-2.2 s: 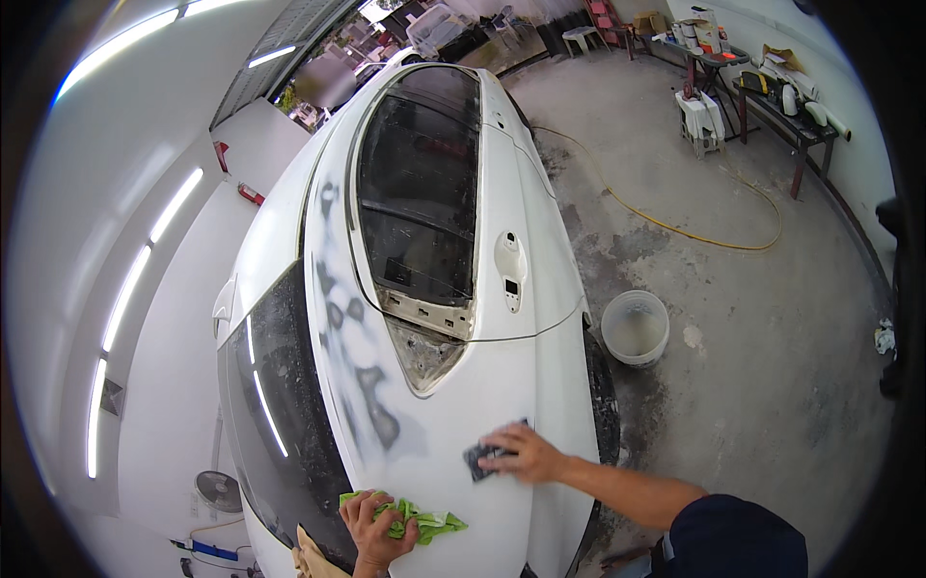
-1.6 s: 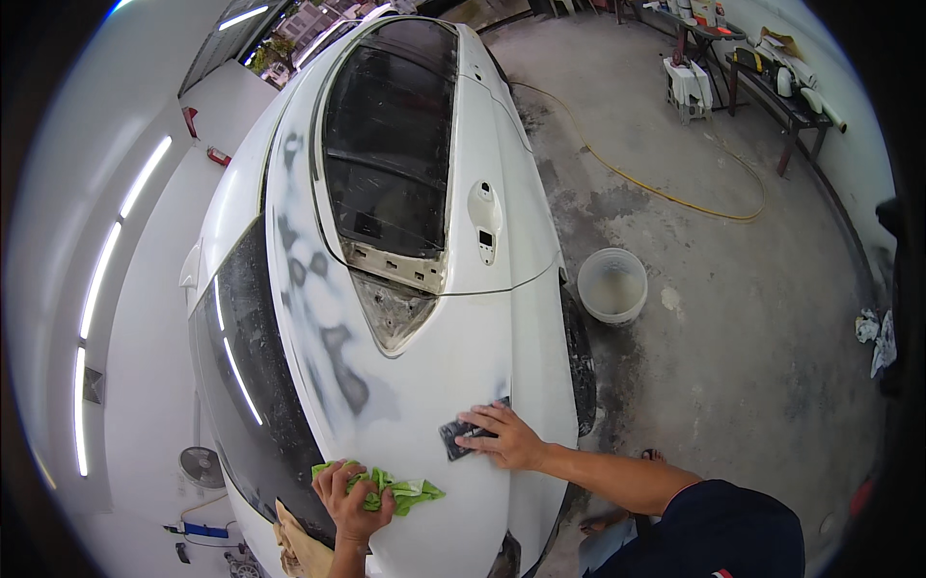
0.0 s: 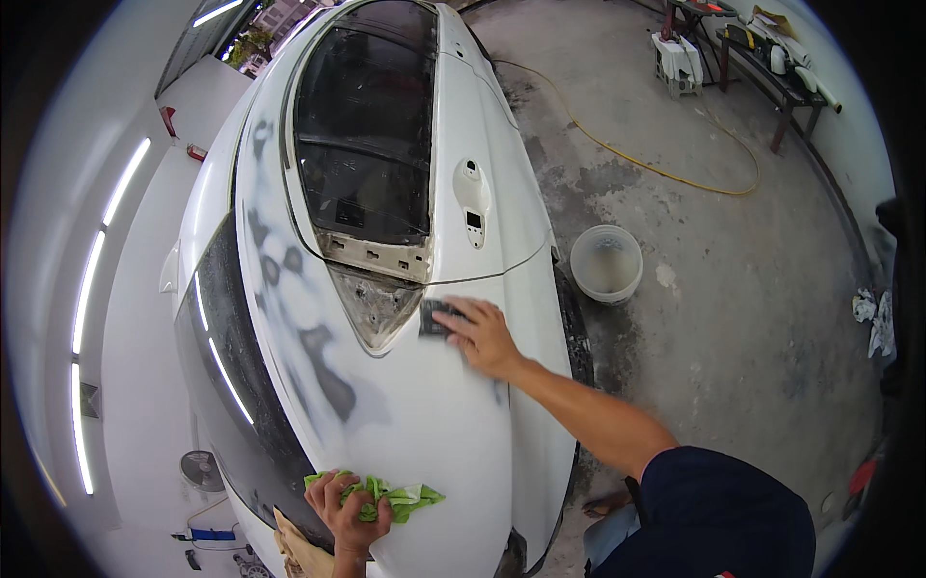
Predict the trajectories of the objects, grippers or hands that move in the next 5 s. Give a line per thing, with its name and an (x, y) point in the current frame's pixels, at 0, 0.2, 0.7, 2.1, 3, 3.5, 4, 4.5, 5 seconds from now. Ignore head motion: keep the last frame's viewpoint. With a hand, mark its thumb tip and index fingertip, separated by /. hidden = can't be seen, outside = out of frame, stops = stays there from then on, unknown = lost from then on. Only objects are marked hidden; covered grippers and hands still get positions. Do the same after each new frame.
dark sanding block: (444, 318) (450, 320) (470, 370) (481, 398) (453, 318) (472, 387) (458, 325) (457, 344) (471, 387)
right hand: (459, 404)/(438, 393) (459, 377)/(440, 364) (477, 369)/(461, 352) (477, 394)/(466, 363) (466, 362)/(457, 327) (475, 384)/(456, 365) (480, 359)/(459, 339) (484, 364)/(456, 352) (478, 361)/(453, 347)

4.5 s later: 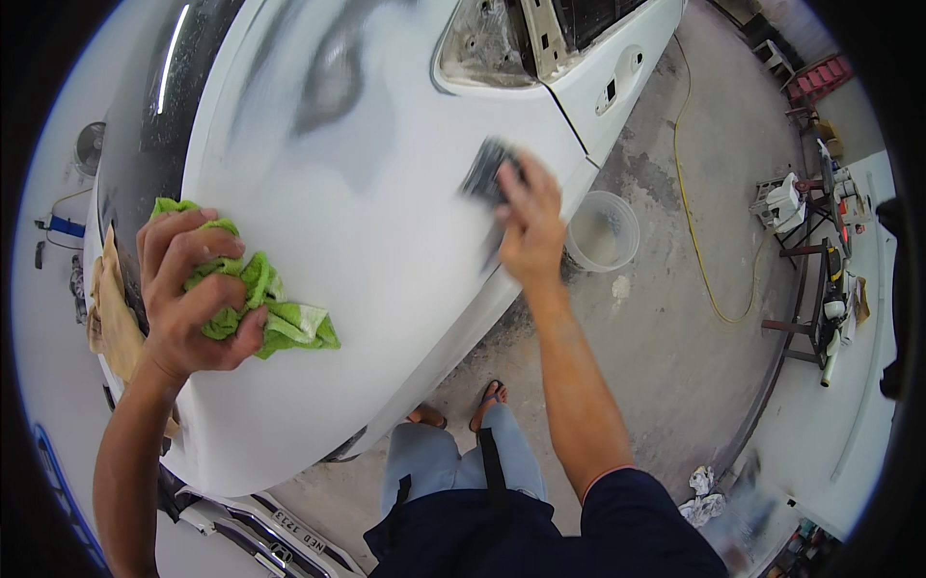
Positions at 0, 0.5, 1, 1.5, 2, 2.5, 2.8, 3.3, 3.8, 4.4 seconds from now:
dark sanding block: (495, 173) (462, 231) (542, 128) (476, 243) (522, 144) (479, 192) (462, 200) (455, 197) (513, 144) (463, 207)
left hand: (244, 302)/(219, 306) (243, 298)/(220, 304) (247, 298)/(222, 306) (252, 302)/(227, 306) (241, 295)/(215, 298) (240, 293)/(219, 297) (244, 291)/(221, 296) (245, 287)/(221, 291) (235, 287)/(216, 287) (240, 293)/(218, 296)
right hand: (494, 219)/(491, 181) (491, 211)/(492, 173) (520, 191)/(527, 152) (487, 234)/(488, 201) (497, 183)/(503, 147) (454, 243)/(438, 222) (457, 227)/(447, 195) (461, 210)/(467, 172) (459, 208)/(462, 171) (449, 214)/(483, 173)

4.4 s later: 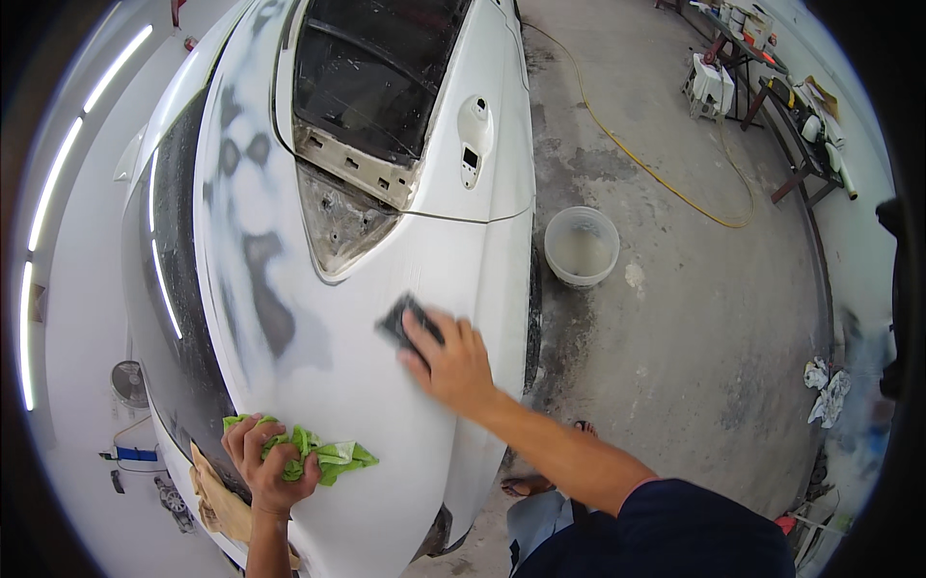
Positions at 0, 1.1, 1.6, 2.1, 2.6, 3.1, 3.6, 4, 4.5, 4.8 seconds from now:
dark sanding block: (414, 329) hidden (676, 435) (696, 456) (702, 490) (648, 397) (595, 460) (649, 518) (620, 564) outside
green cloth: (302, 451) (490, 265) (469, 436) (418, 283) (462, 380) (443, 538) (352, 540) (358, 537) outside outside
left hand: (303, 454)/(288, 460) (511, 286)/(517, 255) (454, 444)/(447, 417) (466, 308)/(445, 270) (439, 432)/(456, 423) (433, 547)/(435, 535) (378, 558)/(362, 550) (395, 564)/(377, 556) outside outside
right hand: (408, 339)/(411, 299) (735, 490)/(732, 491) (673, 442)/(698, 417) (700, 457)/(724, 433) (707, 487)/(730, 475) (644, 394)/(659, 360) (592, 464)/(601, 438) (643, 524)/(661, 502) (611, 569)/(623, 548) outside/(564, 576)

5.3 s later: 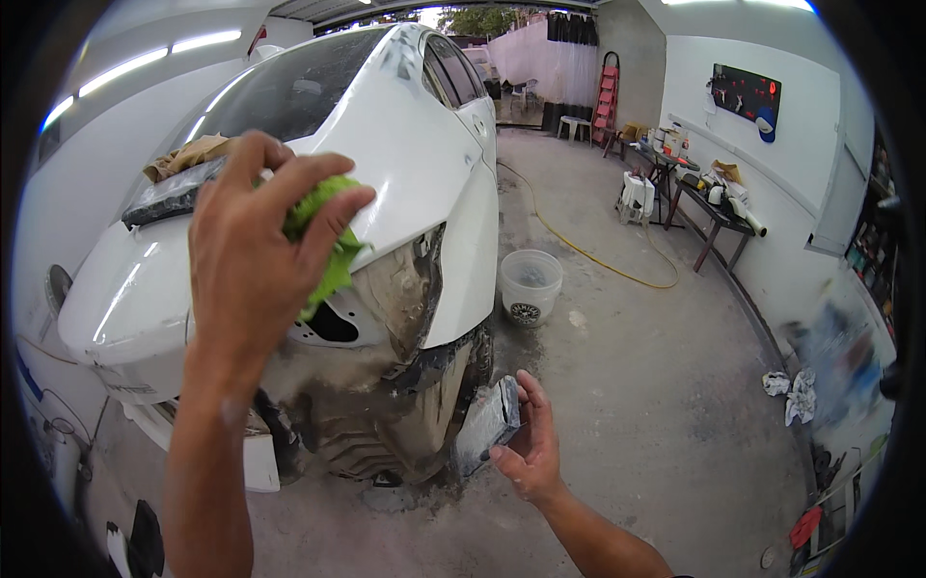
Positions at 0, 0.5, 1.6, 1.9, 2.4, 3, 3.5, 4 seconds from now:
dark sanding block: (488, 425) (527, 451) hidden hidden (552, 453) (543, 455) (538, 449) (527, 455)
green cloth: (321, 234) (311, 188) hidden hidden (256, 177) (253, 173) (262, 162) (348, 164)
left hand: (373, 246)/(336, 197) (352, 205)/(302, 176) (369, 197)/(342, 155) (364, 201)/(337, 165) (367, 195)/(339, 166) (372, 179)/(347, 148) (374, 183)/(341, 157) (369, 202)/(339, 151)
right hand: (491, 458)/(517, 384) (522, 457)/(544, 419) (565, 461)/(574, 433) (556, 465)/(563, 437) (549, 462)/(557, 432) (540, 467)/(545, 435) (535, 464)/(538, 433) (523, 469)/(527, 436)

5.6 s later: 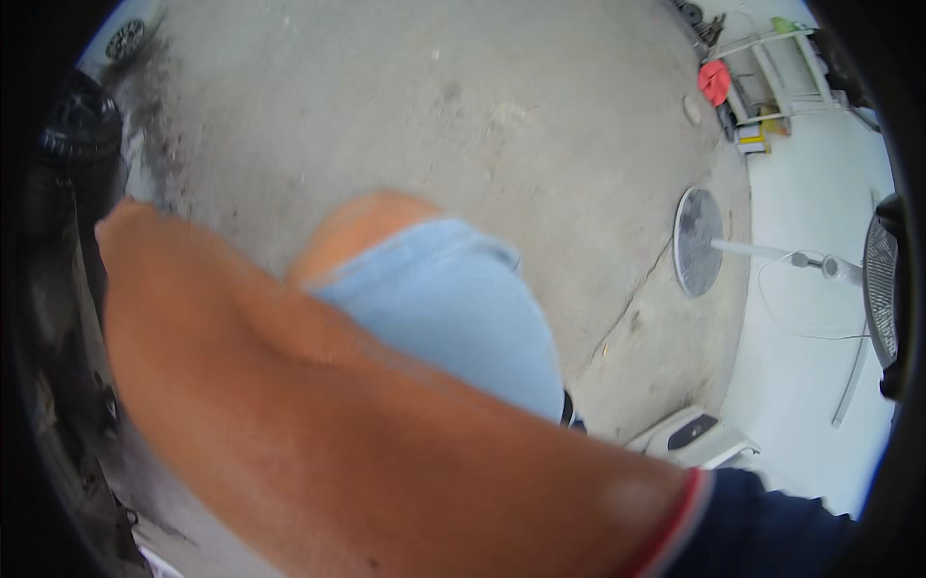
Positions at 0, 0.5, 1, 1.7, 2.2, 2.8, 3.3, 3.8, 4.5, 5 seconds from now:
dark sanding block: hidden hidden (120, 307) (34, 341) (44, 248) (54, 348) (76, 98) hidden hidden hidden
right hand: (130, 281)/(124, 249) (152, 294)/(154, 267) (120, 325)/(119, 288) (44, 347)/(37, 320) (40, 207)/(40, 218) (28, 276)/(62, 294) unknown

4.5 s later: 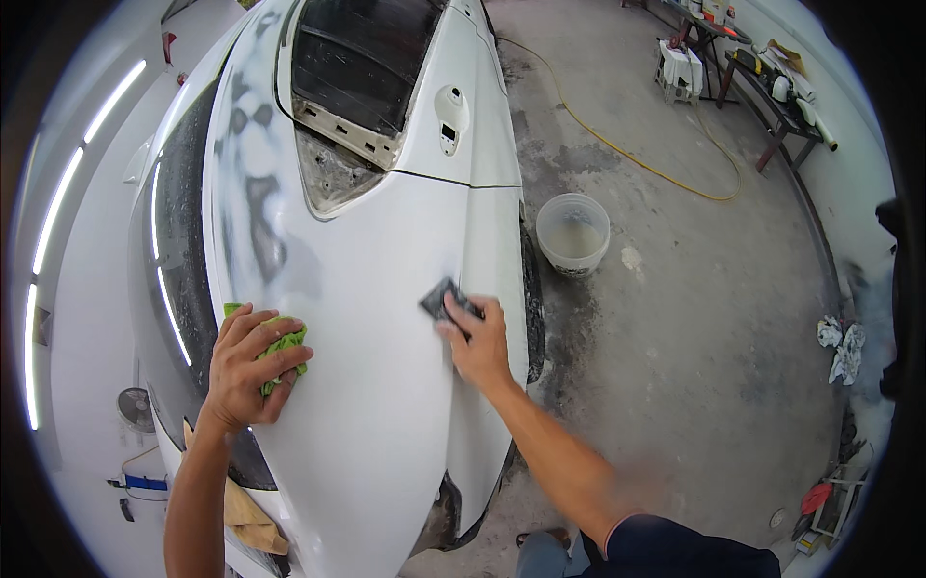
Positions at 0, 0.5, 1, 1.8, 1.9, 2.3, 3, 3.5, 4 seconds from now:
dark sanding block: (451, 308) (440, 331) (431, 340) (429, 324) (431, 276) (429, 336) (460, 393) (456, 330) (451, 362)
right hand: (441, 336)/(450, 307) (429, 353)/(429, 326) (417, 356)/(420, 330) (416, 346)/(417, 318) (422, 314)/(426, 287) (418, 354)/(419, 327) (438, 391)/(446, 369) (440, 363)/(453, 342) (437, 365)/(440, 341)

